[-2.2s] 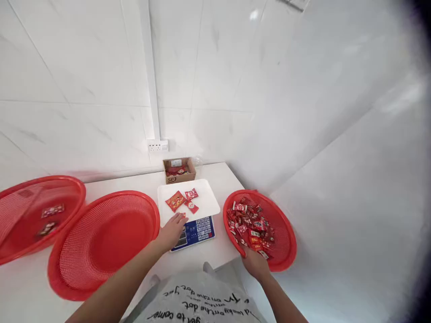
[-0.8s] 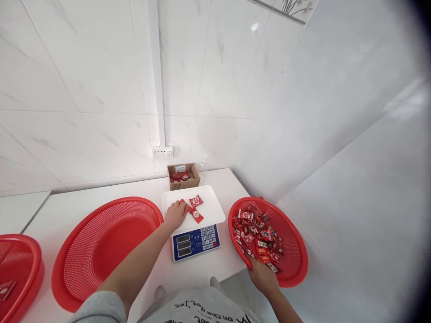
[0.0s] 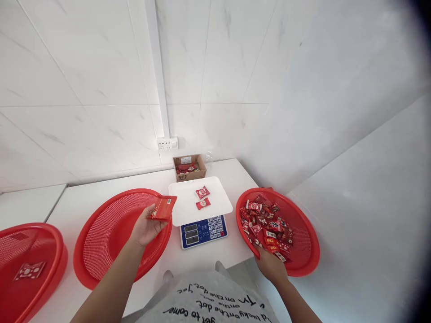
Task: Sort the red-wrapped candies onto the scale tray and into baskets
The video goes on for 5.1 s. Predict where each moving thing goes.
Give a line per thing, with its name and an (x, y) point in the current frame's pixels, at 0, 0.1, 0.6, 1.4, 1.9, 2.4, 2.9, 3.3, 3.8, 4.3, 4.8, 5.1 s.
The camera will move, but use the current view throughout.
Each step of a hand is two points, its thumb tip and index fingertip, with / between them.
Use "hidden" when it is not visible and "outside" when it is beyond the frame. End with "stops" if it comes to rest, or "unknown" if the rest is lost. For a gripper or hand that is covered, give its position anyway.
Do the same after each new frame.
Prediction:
red basket full of candies: (277, 231) (277, 230) (277, 231) (277, 230) (279, 231) (280, 231) (281, 243) stops
large orange-red snack packet: (163, 207) (165, 209) (159, 214) (149, 220) stops
pair of red-and-white candies: (203, 197) (203, 197) (203, 197) (207, 193) (182, 198) hidden hidden hidden (151, 231) stops
left hand: (156, 205)/(163, 206) (160, 206)/(165, 204) (164, 213)/(162, 204) (209, 200)/(211, 195) (181, 201)/(185, 198) unknown
right hand: (259, 255)/(252, 244) (260, 255)/(252, 243) (260, 256)/(253, 245) (261, 257)/(252, 244) (261, 256)/(252, 245) (256, 254)/(250, 245) (248, 236)/(250, 229) unknown

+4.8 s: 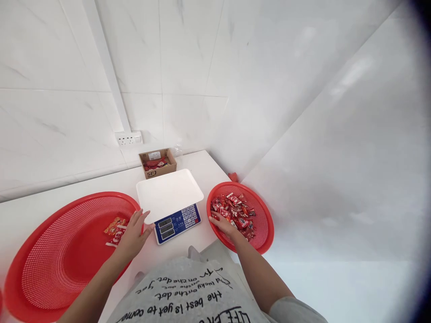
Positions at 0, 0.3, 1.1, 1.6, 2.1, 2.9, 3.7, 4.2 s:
small orange candy: hidden hidden (223, 213) (201, 222) (187, 218) (175, 221) (174, 223) (170, 225)
red packet with white label: hidden hidden (230, 218) (214, 233) (221, 227) stops
left hand: (152, 223)/(151, 212) (150, 227)/(148, 217) (169, 227)/(170, 219) (203, 224)/(202, 223) (188, 220)/(184, 221) (176, 223)/(177, 226) (176, 224)/(176, 228) (170, 224)/(173, 228)
right hand: (209, 216)/(210, 211) (207, 215)/(208, 209) (225, 210)/(227, 207) (205, 219)/(205, 215) (221, 211)/(218, 211) stops

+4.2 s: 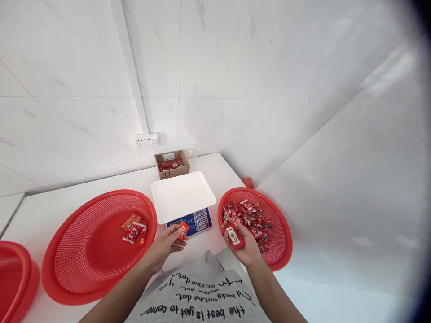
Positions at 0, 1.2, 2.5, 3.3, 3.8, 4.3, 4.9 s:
small orange candy: (183, 229) (196, 225) (207, 218) (183, 203) (177, 200) stops
red packet with white label: (234, 236) (234, 219) (240, 223) (224, 227) (220, 237) (215, 244) (205, 253)
small orange candy: hidden hidden hidden hidden hidden (213, 231) (209, 243)
left hand: (183, 227)/(185, 231) (204, 218)/(203, 224) (215, 215)/(213, 217) (187, 198)/(185, 204) (215, 223)/(214, 227) (218, 232)/(215, 234) (207, 241)/(205, 238)
right hand: (234, 220)/(230, 218) (230, 207)/(228, 206) (236, 210)/(234, 209) (221, 213)/(218, 211) (216, 223)/(212, 219) (216, 230)/(211, 225) (211, 237)/(207, 235)

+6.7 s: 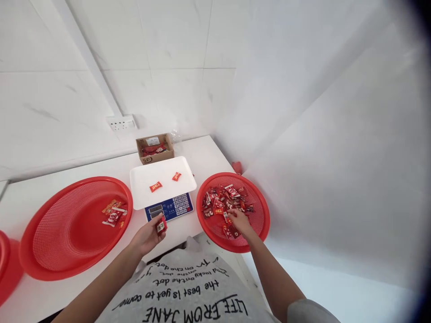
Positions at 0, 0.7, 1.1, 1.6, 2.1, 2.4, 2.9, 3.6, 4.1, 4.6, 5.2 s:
red packet with white label: (161, 225) (160, 229) (175, 226) (166, 222) (168, 224) (174, 224) (177, 229) (186, 248) (165, 211) (163, 203) (167, 220)
dark red packet with white emblem: hidden hidden hidden hidden hidden hidden hidden (199, 228) (174, 199) (169, 188) (168, 188)
left hand: (163, 215)/(163, 220) (167, 220)/(167, 220) (180, 216)/(181, 216) (171, 212)/(172, 212) (173, 214)/(174, 215) (179, 213)/(179, 215) (183, 219)/(182, 218) (200, 225)/(198, 230) (173, 197)/(170, 200) (167, 190)/(165, 188) (173, 206)/(175, 207)
right hand: (229, 214)/(226, 212) (229, 222)/(232, 210) (233, 206)/(237, 198) unknown

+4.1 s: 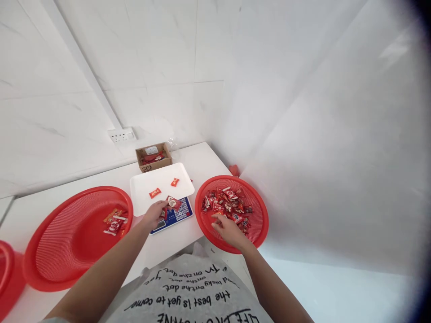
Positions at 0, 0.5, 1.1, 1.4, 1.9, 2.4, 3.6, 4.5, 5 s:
red packet with white label: (164, 214) (161, 207) (166, 223) (165, 230) (175, 230) (177, 224) (167, 230) (211, 223) hidden
dark red packet with white emblem: (172, 203) (167, 193) stops
light red candy packet: hidden hidden hidden hidden hidden (225, 206) (182, 189) (179, 185) (179, 185)
left hand: (171, 201)/(168, 204) (165, 194)/(163, 193) (171, 209)/(173, 210) (167, 212)/(171, 214) (172, 217)/(176, 217) (175, 218)/(176, 213) (166, 221)/(167, 219) (168, 206)/(164, 195) (181, 195)/(179, 184)
right hand: (213, 223)/(211, 217) (236, 209)/(236, 201) (230, 211)/(232, 197) (235, 224)/(232, 213) (235, 223)/(232, 215) (227, 200)/(225, 206) (184, 182)/(182, 187) (209, 224)/(209, 218) (243, 225)/(241, 217)

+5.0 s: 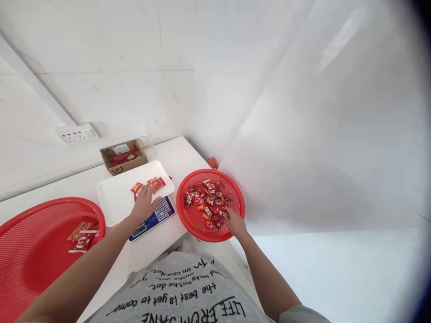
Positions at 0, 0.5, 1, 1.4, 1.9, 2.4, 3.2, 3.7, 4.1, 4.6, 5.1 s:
dark red candy packet: hidden hidden hidden (193, 198) (163, 205) (139, 190) (138, 183) (142, 184) stops
red plastic basket: outside outside outside outside outside outside outside outside outside (38, 220) (39, 261)
left hand: (160, 196)/(157, 185) (186, 215)/(186, 206) (182, 205)/(185, 198) (188, 203)/(190, 194) (166, 204)/(168, 205) (139, 187)/(140, 187) (158, 190)/(155, 180) (152, 192)/(150, 179) (102, 193)/(93, 183) (64, 239)/(62, 241) (112, 224)/(113, 217)

